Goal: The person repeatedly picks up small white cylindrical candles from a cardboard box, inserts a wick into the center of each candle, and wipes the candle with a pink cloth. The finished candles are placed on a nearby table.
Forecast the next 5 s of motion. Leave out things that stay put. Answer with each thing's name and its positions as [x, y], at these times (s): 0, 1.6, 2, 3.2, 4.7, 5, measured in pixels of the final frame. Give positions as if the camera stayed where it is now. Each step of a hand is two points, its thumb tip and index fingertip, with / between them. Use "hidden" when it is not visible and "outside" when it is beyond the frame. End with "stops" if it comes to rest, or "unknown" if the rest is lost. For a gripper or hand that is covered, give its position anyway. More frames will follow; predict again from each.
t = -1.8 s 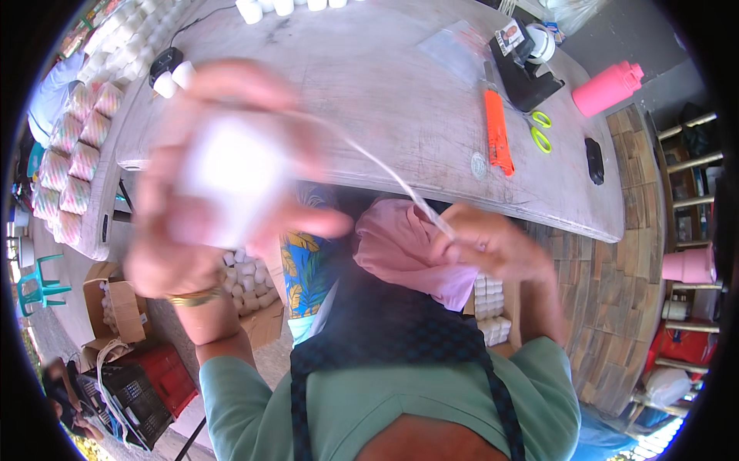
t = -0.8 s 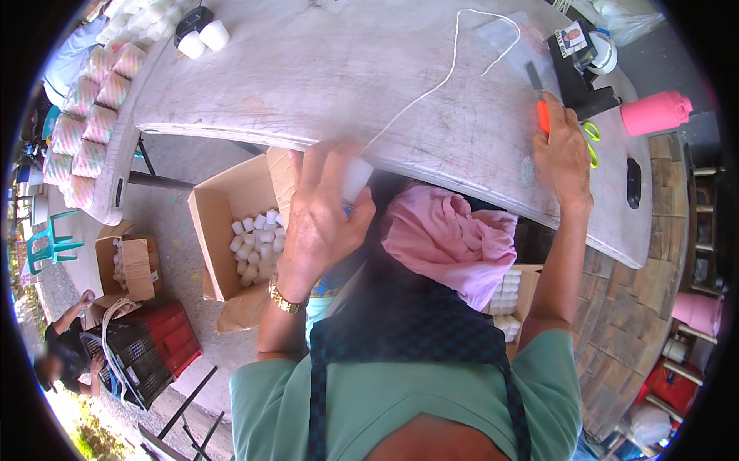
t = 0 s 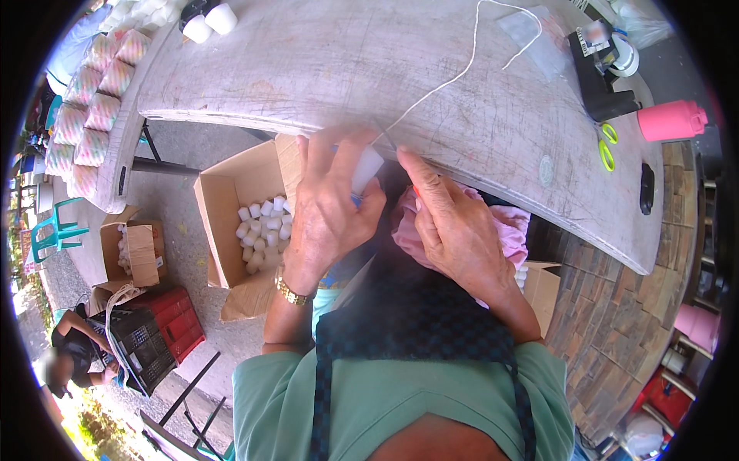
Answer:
small white candle: [365, 169] [343, 173] [351, 10] hidden hidden hidden
orange-handled knife: [413, 190] [409, 177] [556, 119] [571, 129] stops
left hand: [364, 181]/[374, 134] [348, 173]/[347, 127] [356, 20]/outside [293, 218]/[282, 216] [264, 245]/[270, 243] [312, 207]/[290, 209]
right hand: [417, 210]/[409, 148] [441, 207]/[428, 148] [563, 136]/[555, 100] [470, 124]/[471, 120] [493, 117]/[493, 114] [488, 117]/[488, 111]

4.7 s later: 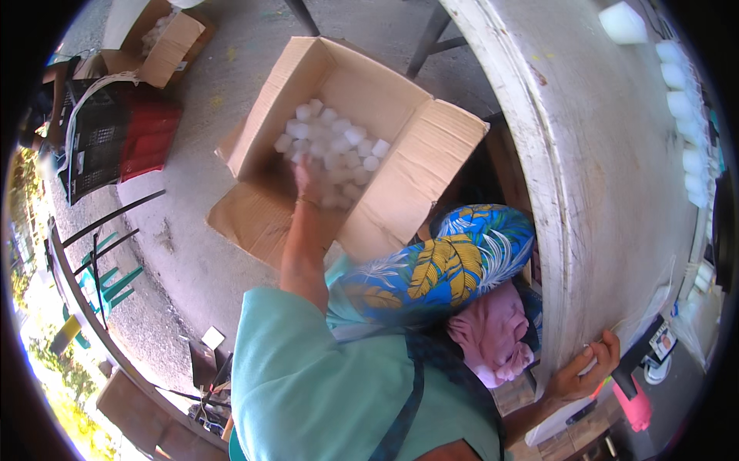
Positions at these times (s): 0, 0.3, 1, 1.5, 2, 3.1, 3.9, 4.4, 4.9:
small white candle: hidden hidden hidden [535, 258] [564, 393] [585, 384] [588, 395] [589, 382] [588, 384]
long white wick string: [667, 260] [667, 260] [667, 260] [654, 271] [648, 315] [641, 315] [640, 312] [638, 308] [636, 305]
left hand: [301, 152]/[306, 150] [376, 162]/[355, 141] [351, 171]/[335, 158] [529, 276]/[562, 234] [553, 388]/[601, 395] [595, 365]/[598, 377] [590, 377]/[600, 390] [592, 378]/[603, 366] [589, 385]/[601, 363]
right hand: [596, 349]/[597, 343] [595, 346]/[599, 340] [592, 339]/[596, 331] [552, 359]/[558, 358] [564, 418]/[579, 434] [573, 421]/[579, 429] [578, 418]/[586, 426] [582, 406]/[589, 418] [583, 400]/[589, 409]

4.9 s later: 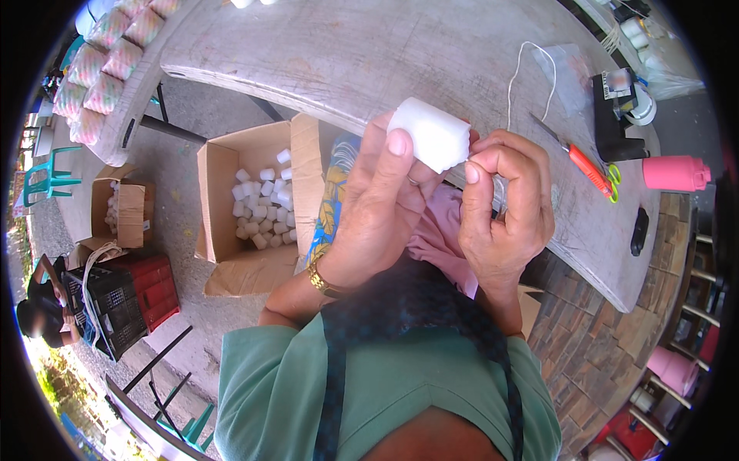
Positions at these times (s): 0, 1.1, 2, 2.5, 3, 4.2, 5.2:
small white candle: [431, 135] [433, 133] [446, 142] [458, 152] [462, 180] [453, 205] hidden
long white wick string: [513, 78] [501, 75] [505, 72] [503, 76] [505, 73] [512, 65] [409, 52]
left hand: [393, 127]/[427, 115] [394, 130]/[423, 101] [433, 157]/[425, 109] [451, 166]/[440, 118] [473, 200]/[470, 147] [486, 191]/[497, 173] [465, 170]/[476, 164]
right hand: [472, 156]/[483, 152] [470, 167]/[481, 159] [488, 192]/[496, 181] [486, 186]/[494, 173] [490, 169]/[498, 143] [485, 196]/[500, 192] [493, 174]/[498, 163]

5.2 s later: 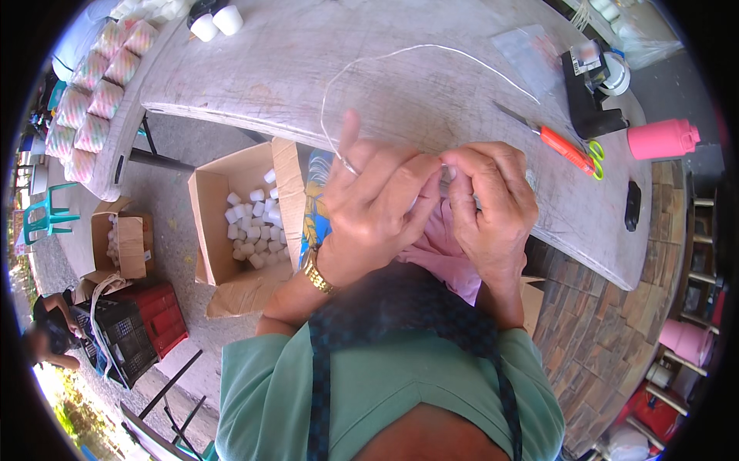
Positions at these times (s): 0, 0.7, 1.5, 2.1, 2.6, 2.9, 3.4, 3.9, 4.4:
small white candle: hidden [405, 205] [397, 194] [378, 180] [373, 174] [374, 174] [377, 174] [380, 161] [433, 178]
long white wick string: [352, 63] [386, 57] [390, 61] [381, 61] [380, 62] [369, 66] [340, 69] [352, 57] [379, 70]
left hand: [425, 170]/[430, 162] [411, 163]/[433, 166] [429, 198]/[439, 189] [418, 176]/[424, 172] [407, 164]/[414, 161] [404, 163]/[415, 162] [394, 147]/[405, 139] [398, 143]/[400, 132] [449, 216]/[438, 112]
right hand: [454, 169]/[454, 157] [456, 180]/[463, 172] [471, 195]/[494, 180] [475, 199]/[501, 185] [487, 194]/[508, 164] [464, 200]/[477, 177] [457, 194]/[461, 182] [467, 194]/[466, 154] [462, 171]/[458, 145]

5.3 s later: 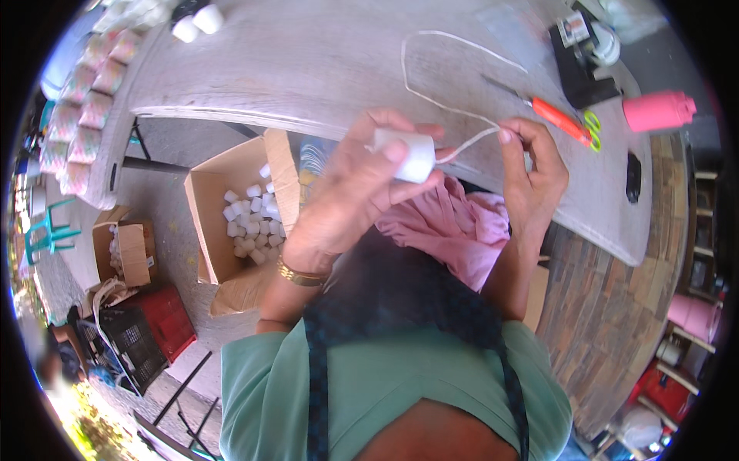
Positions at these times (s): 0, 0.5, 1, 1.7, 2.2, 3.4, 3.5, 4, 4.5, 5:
small white candle: [404, 156] [430, 185] [416, 189] [429, 202] [422, 214] [306, 168] [311, 143] [316, 153] [311, 155] [334, 157]
long white wick string: [411, 90] [418, 94] [424, 109] [416, 119] [411, 124] [423, 103] [435, 58] [471, 49] stops
orange-handled knife: [552, 114] [552, 114] [552, 114] [552, 114] [552, 114] [552, 114] [552, 114] [542, 111] [414, 153] [368, 154]
left hand: [399, 141]/[415, 114] [393, 169]/[448, 146] [371, 170]/[431, 148] [398, 203]/[457, 168] [401, 211]/[459, 192] [315, 186]/[323, 122] [330, 161]/[306, 107] [318, 177]/[320, 120] [317, 163]/[309, 123] [340, 170]/[340, 126]
right hand: [503, 130]/[507, 125] [498, 157]/[495, 154] [556, 189]/[537, 205] [494, 186]/[480, 201] [478, 196]/[473, 209] [482, 116]/[476, 121] [489, 50]/[482, 44] [548, 117]/[545, 93] [427, 152]/[423, 105] [386, 181]/[363, 133]

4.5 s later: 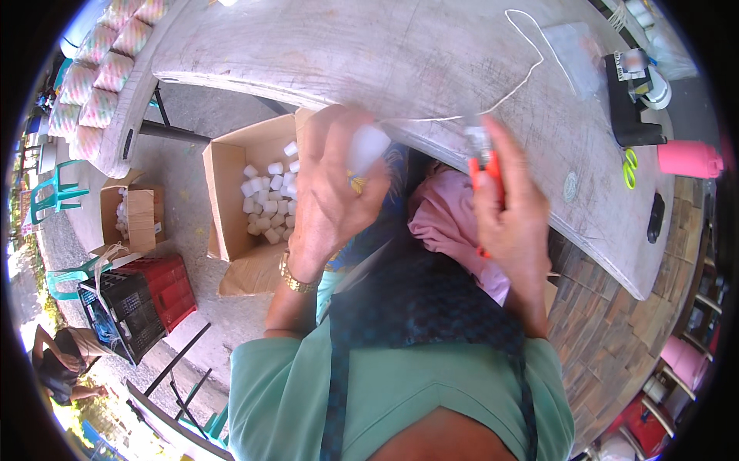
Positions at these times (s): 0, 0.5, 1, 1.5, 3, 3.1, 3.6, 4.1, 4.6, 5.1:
small white candle: [366, 150] [391, 156] [392, 156] [381, 145] outside outside hidden hidden hidden hidden
long white wick string: [538, 62] [538, 62] [538, 62] [538, 62] [538, 62] [538, 62] [537, 67] [494, 39] [519, 67] [531, 71]
orange-handled knife: [485, 173] [433, 162] [435, 166] [435, 171] [618, 178] stops
left hand: [370, 159]/[370, 115] [393, 171]/[403, 124] [392, 170]/[407, 128] [393, 169]/[411, 133] outside outside [204, 70]/[176, 61] [309, 189]/[296, 179] [301, 183]/[287, 181] [326, 161]/[297, 130]
right hand: [489, 169]/[496, 121] [439, 190]/[429, 138] [445, 190]/[428, 135] [441, 208]/[432, 148] [575, 155]/[586, 134] [575, 155]/[586, 134] [499, 138]/[495, 114] [439, 136]/[442, 125] [495, 142]/[493, 121] [452, 151]/[457, 142]

